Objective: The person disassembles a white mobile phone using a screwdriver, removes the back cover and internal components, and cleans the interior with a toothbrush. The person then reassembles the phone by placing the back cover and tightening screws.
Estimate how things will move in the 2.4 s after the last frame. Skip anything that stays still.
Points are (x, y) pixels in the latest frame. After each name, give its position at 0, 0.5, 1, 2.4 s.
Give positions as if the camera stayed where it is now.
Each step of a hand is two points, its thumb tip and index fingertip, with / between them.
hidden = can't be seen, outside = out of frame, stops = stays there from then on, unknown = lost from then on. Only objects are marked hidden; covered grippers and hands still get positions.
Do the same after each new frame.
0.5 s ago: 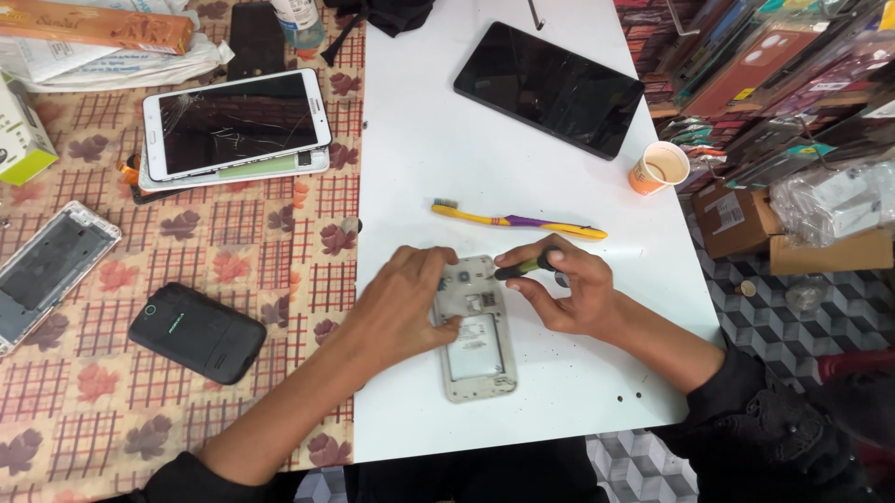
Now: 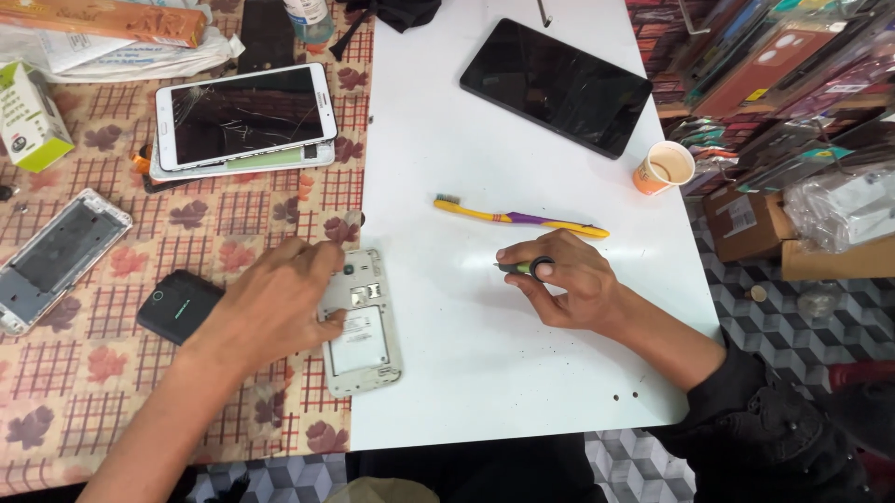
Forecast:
white phone with back cover off: (358, 323) (299, 308) (296, 313) (428, 293)
green and black screwdriver: (524, 268) (515, 276) (517, 281) (500, 319)
left hand: (334, 315)/(330, 264) (284, 301)/(275, 254) (257, 167)/(240, 107) (451, 286)/(443, 234)
right hand: (506, 276)/(530, 257) (500, 283)/(520, 268) (503, 286)/(519, 276) (491, 336)/(507, 297)

